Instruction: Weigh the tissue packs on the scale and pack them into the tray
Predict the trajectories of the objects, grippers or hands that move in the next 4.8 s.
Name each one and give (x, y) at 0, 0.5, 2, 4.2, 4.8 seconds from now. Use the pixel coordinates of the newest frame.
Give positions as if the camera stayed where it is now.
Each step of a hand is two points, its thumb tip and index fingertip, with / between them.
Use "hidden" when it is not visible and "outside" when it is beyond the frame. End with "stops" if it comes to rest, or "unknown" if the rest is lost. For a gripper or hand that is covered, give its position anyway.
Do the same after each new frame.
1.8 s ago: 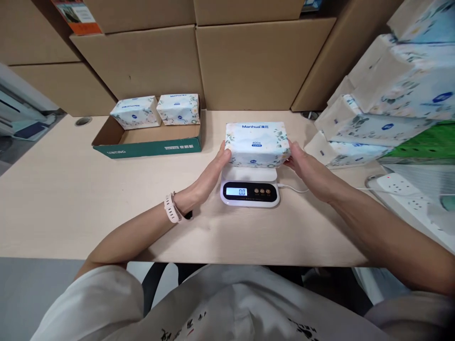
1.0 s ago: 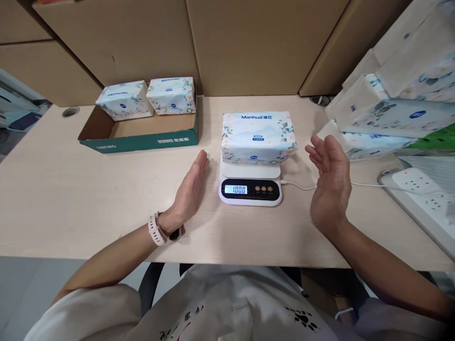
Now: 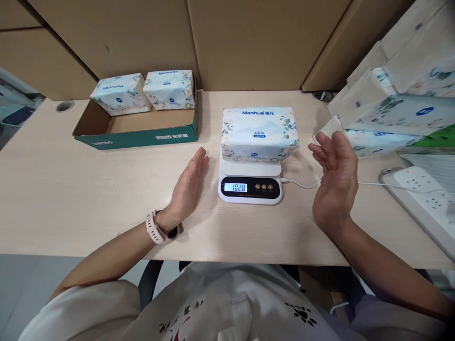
floral Manhua tissue pack: (259, 134) (259, 134) (134, 67) (111, 113) (111, 113)
floral Manhua tissue pack: (424, 54) (424, 54) (424, 54) (256, 140) (261, 140)
left hand: (194, 155)/(205, 145) (194, 155)/(204, 145) (107, 48)/(63, 7) (229, 135)/(233, 113) (189, 142)/(204, 138)
right hand: (335, 171)/(337, 134) (332, 170)/(334, 133) (146, 52)/(158, 32) (294, 143)/(288, 117) (332, 159)/(328, 124)

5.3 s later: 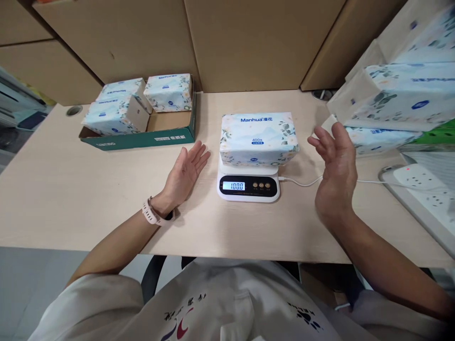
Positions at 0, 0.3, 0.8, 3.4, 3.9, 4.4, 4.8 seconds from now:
floral Manhua tissue pack: (258, 139) (258, 139) (258, 139) (162, 113) stops
floral Manhua tissue pack: (402, 98) (402, 98) (402, 98) (402, 98) (402, 98) (271, 115) (248, 136)
left hand: (184, 142)/(203, 138) (183, 141)/(203, 139) (183, 141)/(205, 140) (167, 106)/(161, 88) unknown
right hand: (336, 159)/(334, 121) (342, 158)/(338, 121) (338, 157)/(335, 124) (225, 115)/(225, 69) unknown

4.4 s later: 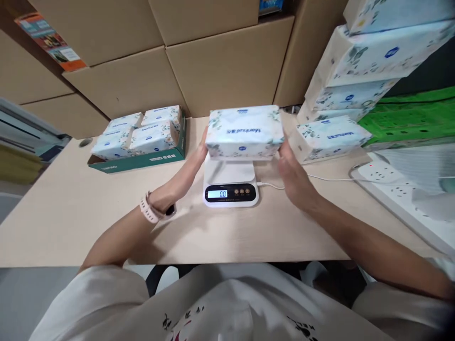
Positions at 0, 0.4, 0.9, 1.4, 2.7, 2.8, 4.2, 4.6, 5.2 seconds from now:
floral Manhua tissue pack: (245, 132) (226, 150) (226, 150) (226, 150) (226, 150) (226, 150) (154, 103) (157, 101) (157, 101)
floral Manhua tissue pack: (331, 138) (331, 138) (331, 138) (331, 138) (331, 138) (331, 138) (331, 138) (331, 138) (268, 111)
right hand: (280, 156)/(275, 120) (254, 171)/(253, 139) (292, 166)/(294, 130) (292, 169)/(290, 135) (291, 168)/(284, 136) (284, 168)/(276, 137) (171, 105)/(178, 88) (382, 69)/(368, 72) (312, 112)/(299, 99)

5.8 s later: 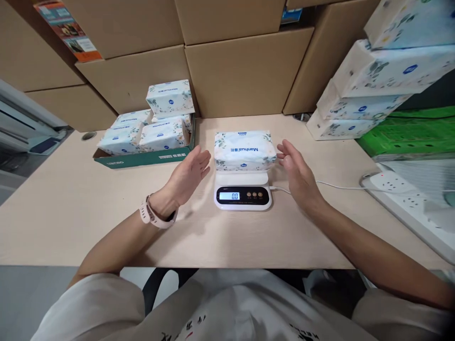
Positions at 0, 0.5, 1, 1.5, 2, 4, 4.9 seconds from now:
floral Manhua tissue pack: (245, 151) (245, 151) (245, 151) (245, 151) (245, 151) (230, 127) (155, 114)
left hand: (203, 145)/(214, 148) (191, 160)/(202, 160) (192, 163)/(202, 160) (193, 163)/(203, 159) (193, 164)/(202, 160) (208, 142)/(201, 112) (125, 94)/(84, 56)
right hand: (283, 155)/(279, 139) (291, 154)/(290, 140) (289, 161)/(288, 144) (287, 162)/(283, 147) (286, 161)/(281, 148) (251, 143)/(244, 128) unknown

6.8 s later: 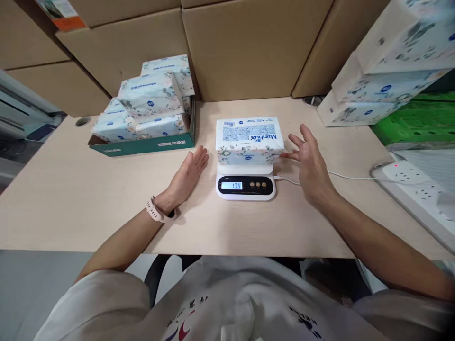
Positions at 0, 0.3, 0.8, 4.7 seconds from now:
right hand: (302, 141)/(297, 123) (293, 146)/(294, 127) (288, 150)/(286, 134) unknown

